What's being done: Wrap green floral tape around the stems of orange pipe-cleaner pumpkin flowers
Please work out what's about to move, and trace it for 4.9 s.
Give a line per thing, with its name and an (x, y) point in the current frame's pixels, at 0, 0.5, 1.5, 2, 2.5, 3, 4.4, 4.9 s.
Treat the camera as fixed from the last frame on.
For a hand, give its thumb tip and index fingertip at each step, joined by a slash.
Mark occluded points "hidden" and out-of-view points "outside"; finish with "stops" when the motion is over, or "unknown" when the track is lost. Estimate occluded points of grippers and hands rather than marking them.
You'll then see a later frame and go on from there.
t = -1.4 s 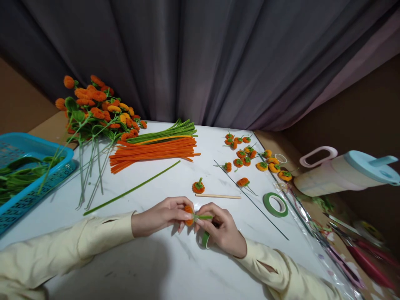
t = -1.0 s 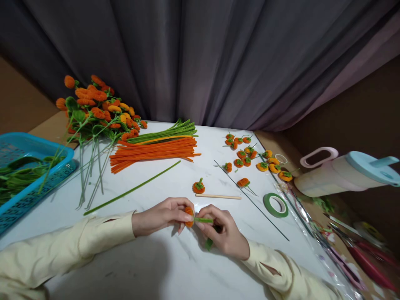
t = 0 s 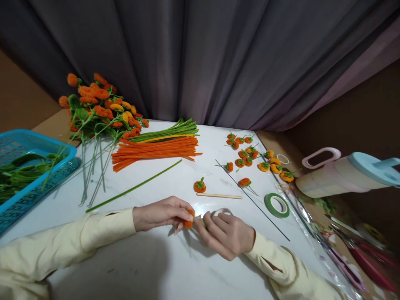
orange pipe-cleaner pumpkin flower: (189, 218) (187, 214) (184, 231) (180, 235) (187, 223) (183, 235) (182, 231) (183, 227)
nearly empty green floral tape roll: (220, 217) (218, 224) (213, 241) (214, 241) (214, 241) (216, 247) hidden (219, 247)
left hand: (196, 219)/(193, 221) (198, 204)/(192, 210) (191, 227)/(191, 230) (189, 229)/(185, 237) (192, 224)/(192, 226) (193, 234)/(191, 237) (197, 222)/(188, 233) (193, 222)/(190, 231)
right hand: (203, 231)/(196, 222) (205, 220)/(196, 222) (200, 225)/(195, 230) (205, 245)/(193, 232) (199, 225)/(196, 230) (199, 231)/(195, 234) (210, 232)/(195, 230) (196, 227)/(195, 233)

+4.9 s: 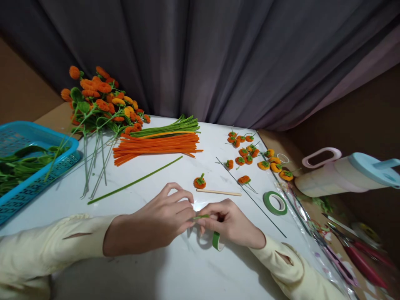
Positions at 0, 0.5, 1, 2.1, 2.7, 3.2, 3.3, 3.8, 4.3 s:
orange pipe-cleaner pumpkin flower: (183, 220) (183, 217) (181, 223) hidden (186, 216) (169, 214) (170, 215) hidden hidden
nearly empty green floral tape roll: (218, 240) hidden hidden hidden (211, 234) (201, 226) (202, 224) (204, 222) (206, 227)
left hand: (193, 216)/(190, 224) (197, 227)/(192, 224) (196, 217)/(189, 224) (187, 215)/(191, 215) (192, 221)/(192, 215) (192, 221)/(195, 203) (189, 218)/(193, 203) (183, 202)/(187, 204) (183, 211)/(189, 202)
right hand: (196, 220)/(195, 226) (206, 221)/(198, 225) (199, 218)/(197, 225) (195, 223)/(191, 226) (193, 220)/(195, 225) (187, 216)/(187, 218) (187, 214)/(187, 217) (190, 208)/(190, 212) (189, 210)/(185, 214)

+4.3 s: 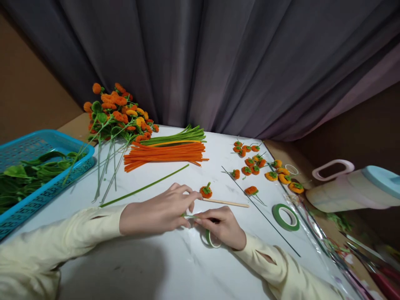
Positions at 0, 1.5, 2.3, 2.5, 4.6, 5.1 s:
nearly empty green floral tape roll: (213, 238) (207, 246) (206, 244) (206, 243) (204, 230) (204, 230)
left hand: (190, 220)/(196, 211) (187, 215)/(195, 223) (187, 218)/(185, 229) (188, 217)/(183, 228) (196, 216)/(187, 222) (198, 212)/(187, 219)
right hand: (196, 220)/(192, 224) (198, 227)/(196, 234) (196, 229)/(199, 237) (200, 227)/(200, 236) outside outside/(354, 285)

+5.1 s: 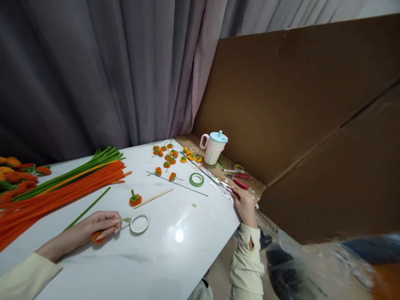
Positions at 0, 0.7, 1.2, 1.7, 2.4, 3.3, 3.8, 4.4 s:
small thread snips: (230, 188) (232, 182) (135, 204) (127, 213) (122, 218) (124, 224) (124, 225) (126, 223)
left hand: (122, 218)/(117, 232) (120, 219)/(117, 230) (118, 218)/(116, 229) (118, 218)/(117, 228) (117, 219)/(116, 230) (117, 225)/(114, 236) stops
right hand: (233, 192)/(229, 191) (237, 187)/(234, 180) (139, 204)/(142, 202) (129, 216)/(138, 216) (126, 220)/(132, 220) (125, 225)/(131, 224) (124, 226)/(132, 224) (130, 223)/(138, 223)

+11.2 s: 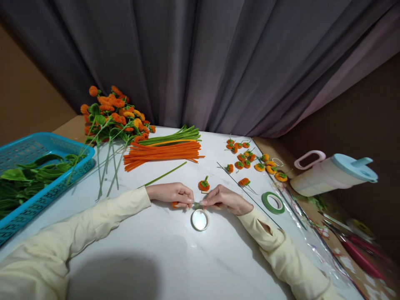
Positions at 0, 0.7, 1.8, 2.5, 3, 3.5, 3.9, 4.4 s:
orange pipe-cleaner pumpkin flower: (176, 204) (176, 205) (180, 202) (190, 195) (191, 199) (186, 193) (185, 194) hidden
small thread snips: (200, 204) (202, 207) (213, 191) hidden hidden hidden hidden hidden
left hand: (196, 202)/(190, 209) (196, 202)/(189, 209) (201, 200)/(190, 207) (204, 197)/(198, 206) (202, 199)/(197, 207) (205, 183)/(195, 188) (205, 186)/(201, 184) (201, 183)/(194, 196)
right hand: (199, 202)/(204, 209) (201, 207)/(205, 211) (219, 194)/(213, 186) (201, 198)/(203, 209) (207, 203)/(210, 211) (209, 183)/(199, 175) (207, 188)/(207, 188) (209, 189)/(202, 180)

